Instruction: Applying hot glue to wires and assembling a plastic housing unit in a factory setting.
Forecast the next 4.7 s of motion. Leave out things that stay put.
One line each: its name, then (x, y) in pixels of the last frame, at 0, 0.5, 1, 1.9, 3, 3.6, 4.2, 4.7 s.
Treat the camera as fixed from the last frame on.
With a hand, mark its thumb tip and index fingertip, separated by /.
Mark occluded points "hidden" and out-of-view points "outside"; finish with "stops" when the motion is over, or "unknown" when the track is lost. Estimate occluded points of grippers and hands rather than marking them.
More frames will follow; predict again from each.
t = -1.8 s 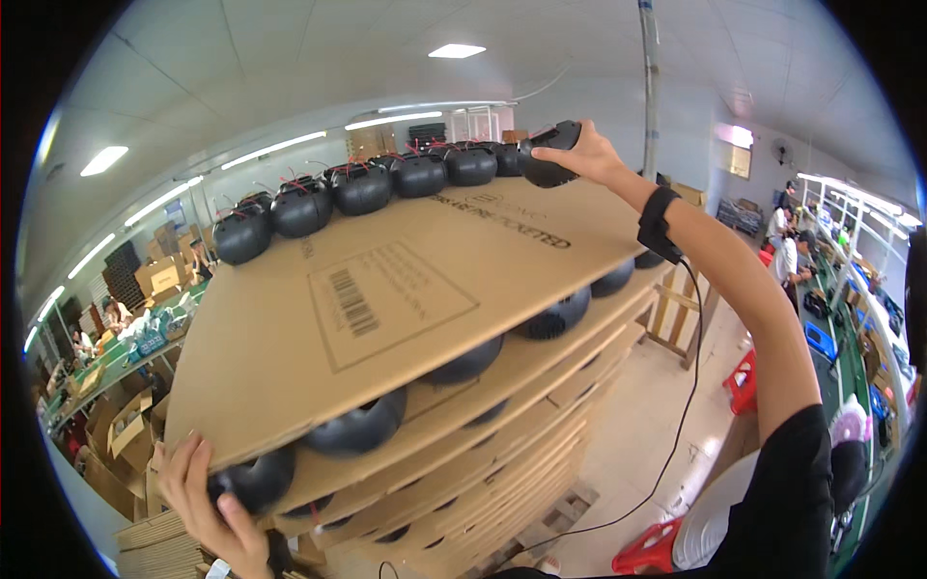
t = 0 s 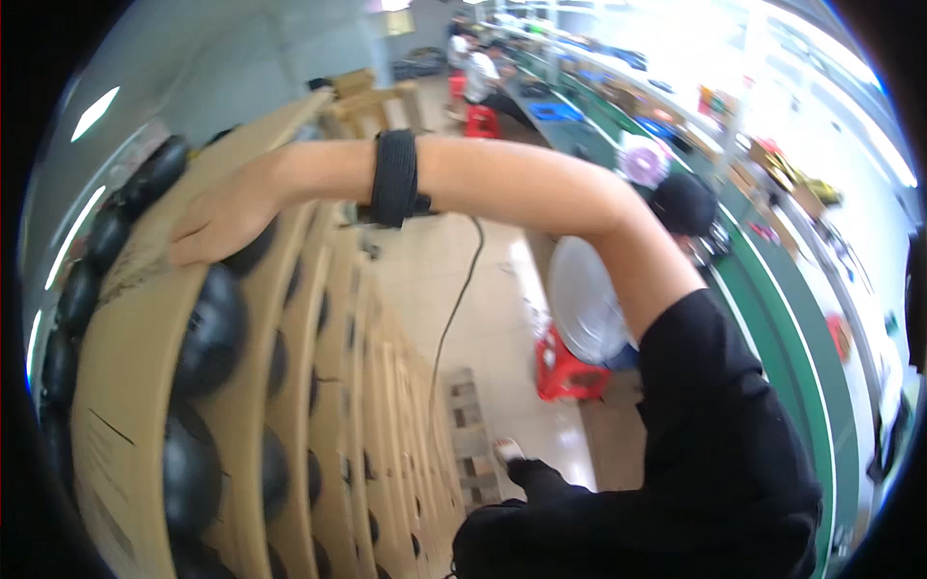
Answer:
right hand: (185, 269)/(186, 246) (548, 529)/(540, 517) outside outside outside stops

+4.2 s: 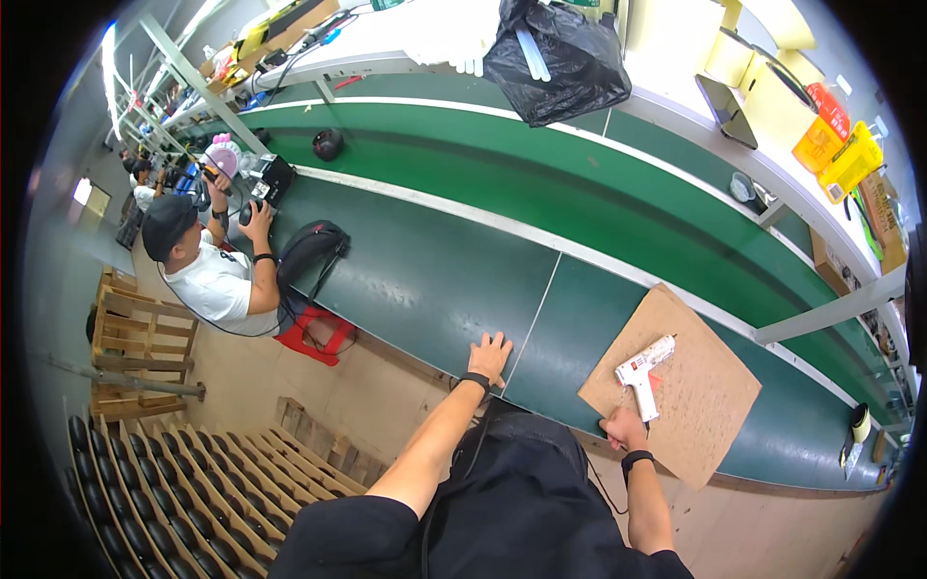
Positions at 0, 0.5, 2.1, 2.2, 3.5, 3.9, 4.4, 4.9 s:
round black plastic housing with red wires: (327, 143) (327, 143) (327, 143) (327, 143) (409, 216) (509, 342) (541, 398) (548, 425)
white hot glue gun: (643, 369) (643, 369) (643, 369) (643, 369) (659, 401) (640, 395) (641, 398) (600, 421)
left hand: (500, 385)/(506, 346) (504, 385)/(486, 326) (505, 388)/(488, 328) (505, 388)/(489, 328) (420, 211)/(419, 203) (534, 327)/(526, 326) (553, 364)/(558, 352) (594, 354)/(595, 352)
right hand: (606, 425)/(610, 438) (607, 425)/(612, 438) (616, 418)/(616, 431) (619, 414)/(617, 428) (642, 436)/(656, 431) (624, 425)/(630, 418) (625, 422)/(628, 414) (586, 461)/(594, 454)

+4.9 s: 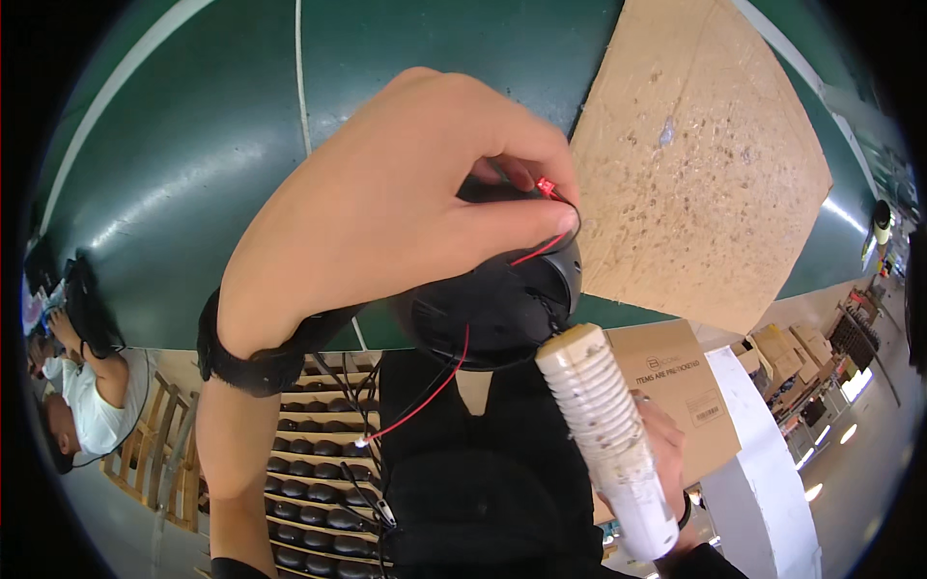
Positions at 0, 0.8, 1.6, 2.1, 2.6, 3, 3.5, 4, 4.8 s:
round black plastic housing with red wires: (490, 278) (454, 264) (460, 262) (485, 277) (418, 266) (424, 262) (445, 273) (353, 348) (425, 139)
white hot glue gun: (608, 434) (565, 424) (570, 423) (596, 441) (542, 456) (553, 460) (564, 462) (705, 447) (744, 235)
left hand: (542, 216)/(544, 201) (540, 206)/(536, 197) (387, 314)/(426, 295) (397, 491)/(386, 435) (416, 269)/(408, 281) (397, 267)/(390, 275) (330, 335)/(322, 327) (442, 369)/(404, 242) (511, 158)/(379, 49)
right hand: (587, 463)/(601, 431) (561, 449)/(586, 417) (570, 449)/(594, 435) (580, 467)/(600, 444) (554, 484)/(571, 469) (566, 480)/(599, 485) (566, 481)/(598, 487) (646, 498)/(669, 437) (724, 272)/(753, 222)

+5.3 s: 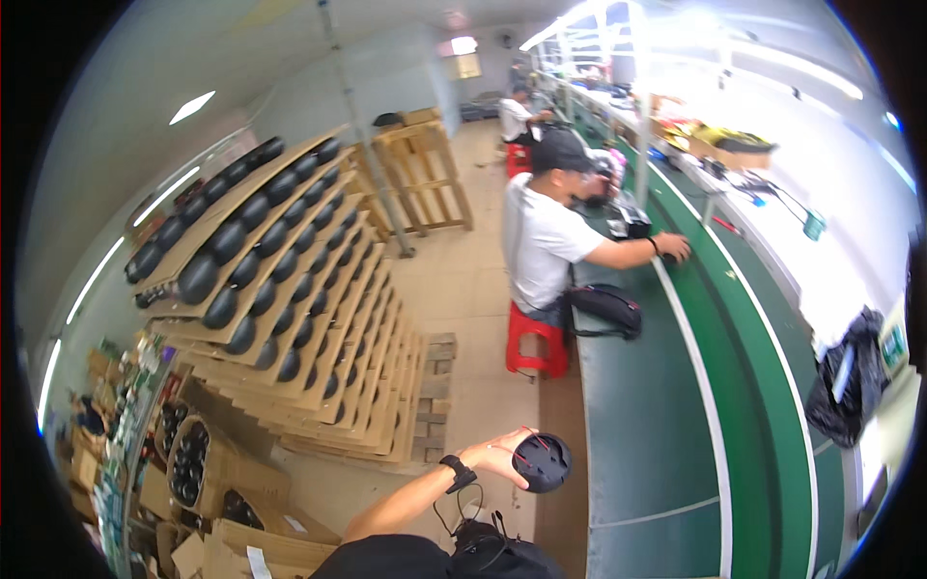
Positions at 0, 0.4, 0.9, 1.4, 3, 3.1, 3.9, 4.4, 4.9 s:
round black plastic housing with red wires: (542, 462) (428, 446) (341, 284) (268, 147) (259, 155) (251, 158) (252, 162) hidden hidden
left hand: (525, 483)/(542, 436) (420, 477)/(457, 415) (311, 334)/(294, 298) (185, 278)/(178, 278) (194, 269)/(181, 275) (187, 284)/(175, 282) (263, 402)/(277, 410) (440, 489)/(448, 501) (564, 499)/(562, 503)
right hand: outside (454, 507)/(503, 445) (361, 314)/(396, 262) (268, 150)/(278, 130) (264, 165)/(274, 158) (256, 172)/(265, 165) (370, 406)/(376, 402) (386, 498)/(392, 489) outside

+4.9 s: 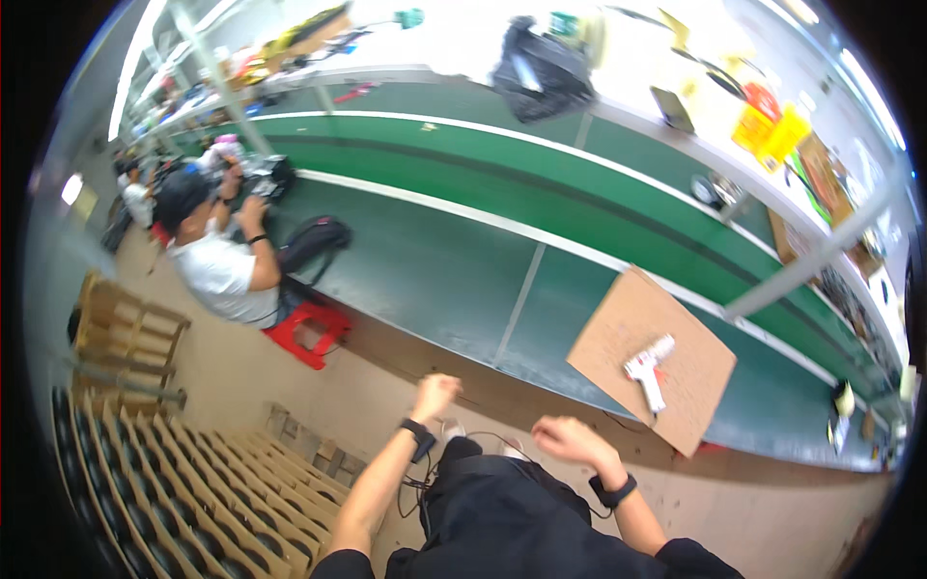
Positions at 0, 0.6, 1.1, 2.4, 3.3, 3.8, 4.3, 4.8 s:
left hand: (455, 383)/(458, 387) (448, 323)/(430, 307) (448, 320)/(430, 305) (454, 308)/(433, 296) (443, 302)/(428, 292) (439, 315)/(425, 303) stops
right hand: (539, 440)/(539, 436) (626, 446)/(629, 445) (599, 444)/(593, 444) (696, 429)/(699, 421) (604, 566)/(600, 561) (703, 476)/(699, 475) (711, 427)/(719, 425) (712, 427)/(721, 424)

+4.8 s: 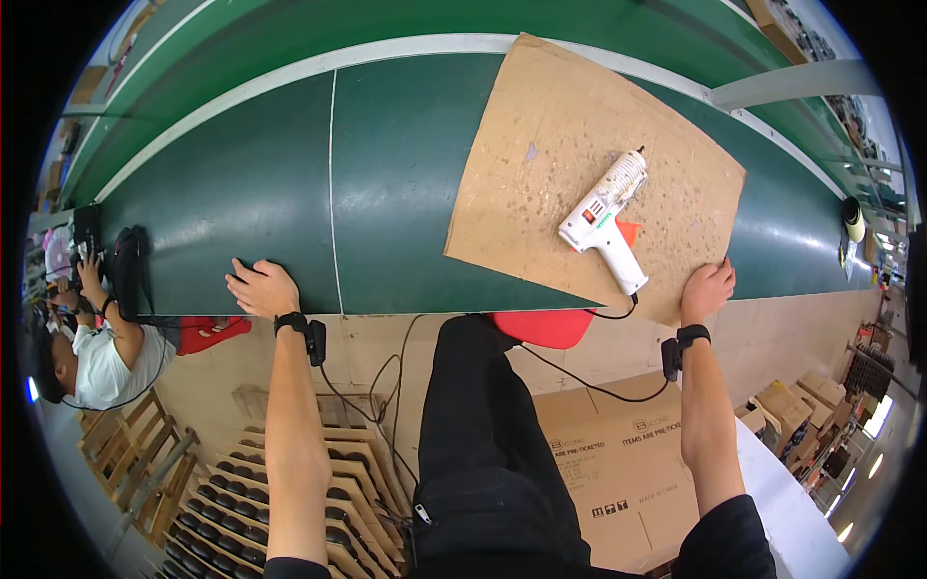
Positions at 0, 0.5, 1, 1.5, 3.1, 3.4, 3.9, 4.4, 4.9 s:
left hand: (253, 264)/(232, 260) (266, 273)/(239, 270) (271, 270)/(246, 266) (270, 273)/(244, 270) (270, 276)/(245, 271) (269, 277)/(244, 272) (274, 271)/(249, 266) (270, 272)/(246, 267) (266, 268)/(241, 265)

